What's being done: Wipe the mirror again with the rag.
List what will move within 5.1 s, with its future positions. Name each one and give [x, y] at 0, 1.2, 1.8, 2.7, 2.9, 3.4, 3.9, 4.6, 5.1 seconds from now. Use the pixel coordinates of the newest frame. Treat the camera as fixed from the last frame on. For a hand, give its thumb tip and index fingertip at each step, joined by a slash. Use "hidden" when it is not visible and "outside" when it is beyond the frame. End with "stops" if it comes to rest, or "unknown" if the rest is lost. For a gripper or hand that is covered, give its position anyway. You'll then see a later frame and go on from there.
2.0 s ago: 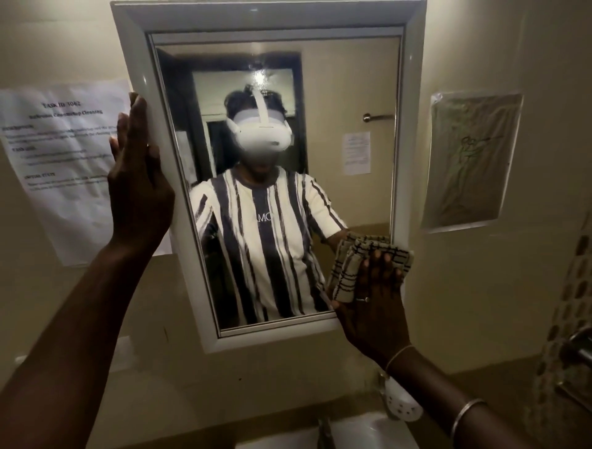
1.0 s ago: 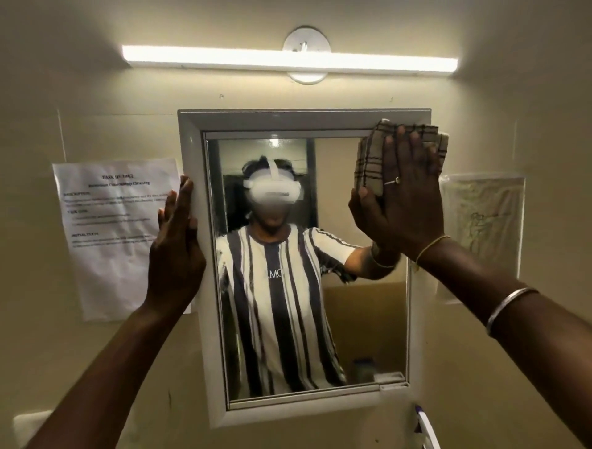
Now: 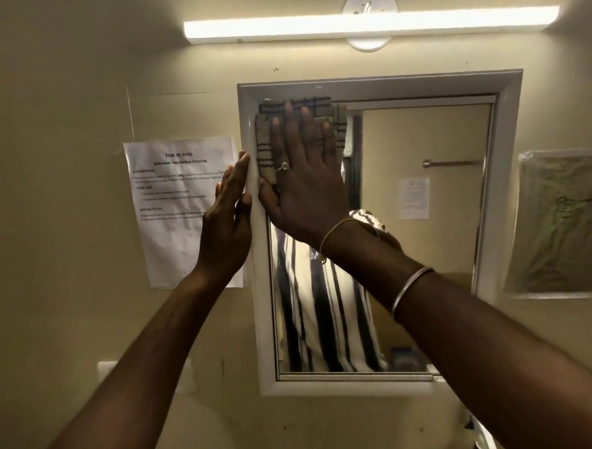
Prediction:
beige checkered rag: [300, 137] [299, 349] [321, 357] [355, 190] [426, 198] [432, 203] [396, 291] [395, 353] [446, 255]
right hand: [261, 175]/[280, 117] [289, 392]/[285, 343] [343, 402]/[306, 374] [357, 233]/[346, 186] [403, 228]/[423, 180] [395, 229]/[428, 187] [368, 322]/[386, 279] [372, 391]/[383, 345] [410, 281]/[440, 239]

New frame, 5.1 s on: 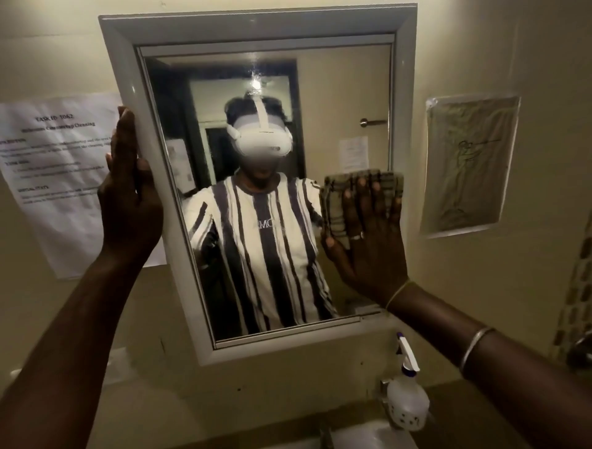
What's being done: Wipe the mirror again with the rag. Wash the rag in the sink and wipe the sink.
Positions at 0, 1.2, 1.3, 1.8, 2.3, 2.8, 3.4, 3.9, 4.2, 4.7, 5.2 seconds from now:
beige checkered rag: [361, 204] [371, 302] [372, 310] [372, 314] [348, 411] outside outside outside outside outside outside
left hand: [141, 159]/[119, 113] [139, 166]/[121, 111] [143, 171]/[124, 116] [223, 294]/[207, 264] [356, 418]/[360, 404] outside outside outside outside outside outside
right hand: [331, 234]/[354, 189] [380, 329]/[373, 309] [383, 328]/[381, 316] [380, 336]/[374, 311] [359, 433]/[354, 395] outside outside outside outside/[287, 445] outside outside

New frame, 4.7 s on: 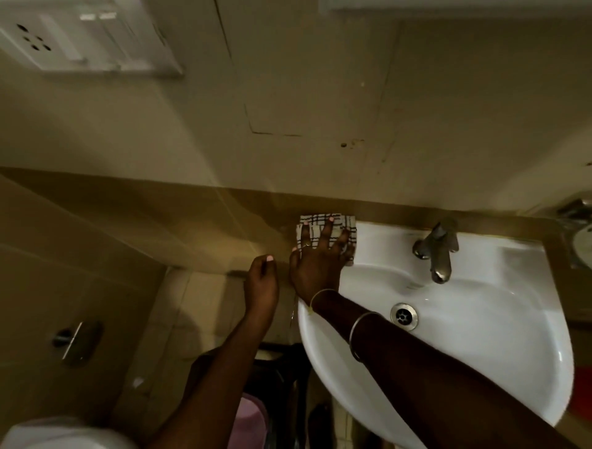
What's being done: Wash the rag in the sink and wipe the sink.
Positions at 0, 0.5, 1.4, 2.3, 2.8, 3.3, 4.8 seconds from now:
beige checkered rag: [327, 239] [316, 267] [342, 374] [496, 426] [576, 384] [568, 325] [387, 245]
left hand: [269, 257]/[274, 256] [289, 267]/[289, 252] [337, 403]/[335, 364] outside [541, 428]/[556, 374] [531, 364]/[546, 318] [329, 306]/[323, 271]
right hand: [296, 252]/[306, 227] [282, 297]/[299, 258] [327, 414]/[331, 365] outside [570, 422]/[558, 379] [543, 359]/[545, 316] [363, 263]/[380, 242]

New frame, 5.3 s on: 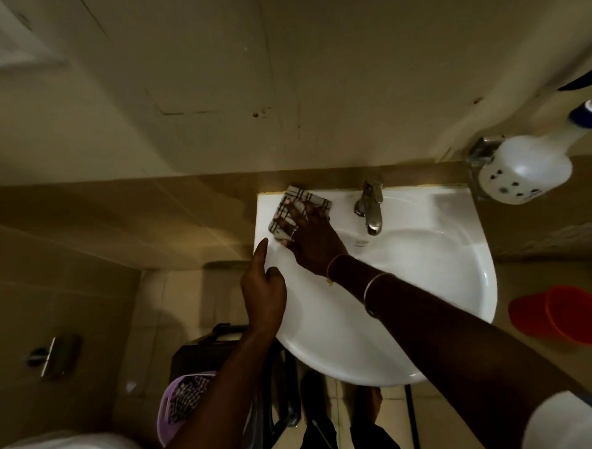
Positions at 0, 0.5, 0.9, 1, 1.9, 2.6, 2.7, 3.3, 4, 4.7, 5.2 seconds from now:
beige checkered rag: [300, 213] [314, 211] [336, 201] [338, 200] [363, 185] [365, 187] [363, 181] [372, 195] [370, 230] [363, 217] [389, 245]
left hand: [269, 273]/[263, 242] [273, 277]/[269, 245] [274, 280]/[270, 246] [280, 277]/[278, 244] [313, 281]/[312, 245] [314, 287]/[319, 253] [316, 286]/[321, 253] [324, 284]/[332, 251] [320, 286]/[329, 253] stops
right hand: [285, 241]/[280, 218] [296, 233]/[298, 213] [325, 231]/[334, 216] [322, 215]/[326, 208] [356, 172]/[357, 175] [364, 166]/[367, 184] [365, 162]/[366, 176] [375, 242]/[373, 222] [375, 274]/[366, 248] [366, 245]/[360, 224] [386, 265]/[400, 234]

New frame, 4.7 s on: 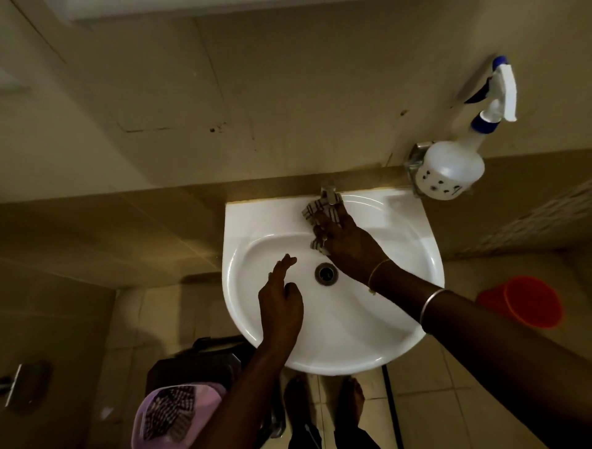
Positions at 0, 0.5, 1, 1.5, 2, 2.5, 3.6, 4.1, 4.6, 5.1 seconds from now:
beige checkered rag: [322, 219] [344, 243] [344, 206] [338, 227] [362, 254] [392, 241] [252, 267] [264, 303] [343, 323] [370, 260]
left hand: [288, 286]/[293, 256] [283, 288]/[290, 256] [281, 289]/[288, 256] [283, 289]/[290, 258] [278, 298]/[286, 267] [277, 300]/[290, 268] [208, 301]/[217, 278] [283, 320]/[287, 311] [379, 329]/[373, 312] [409, 272]/[382, 262]
right hand: [326, 245]/[320, 226] [342, 261]/[353, 233] [351, 193]/[335, 190] [351, 222]/[330, 211] [376, 251]/[359, 239] [387, 235]/[385, 243] [226, 278]/[251, 267] [269, 325]/[258, 345] [356, 357]/[351, 341] [395, 285]/[373, 260]

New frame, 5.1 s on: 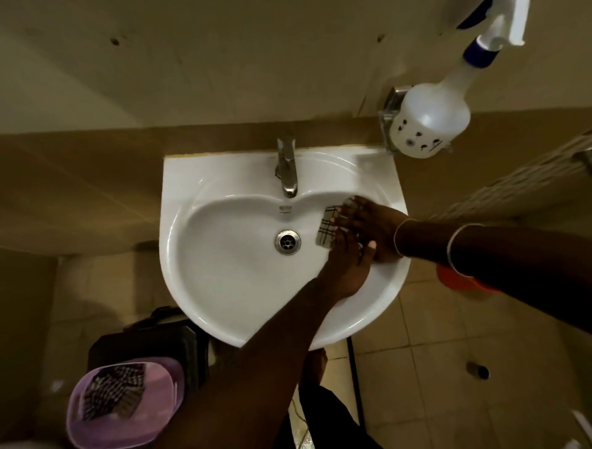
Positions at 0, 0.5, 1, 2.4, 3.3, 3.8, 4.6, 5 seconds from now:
beige checkered rag: [335, 227] [301, 227] [251, 232] [298, 234] [153, 255] [169, 287] [383, 294] [399, 265]
left hand: [375, 241]/[347, 230] [339, 245]/[313, 237] [269, 256]/[255, 234] [298, 281]/[289, 270] [114, 280]/[120, 252] [190, 300]/[196, 274] [369, 352]/[383, 289] [382, 309]/[406, 262]
right hand: [360, 255]/[339, 227] [331, 251]/[313, 228] [254, 270]/[251, 235] [299, 260]/[295, 232] [142, 299]/[147, 258] [200, 324]/[193, 300] [393, 336]/[376, 313] [401, 294]/[411, 258]

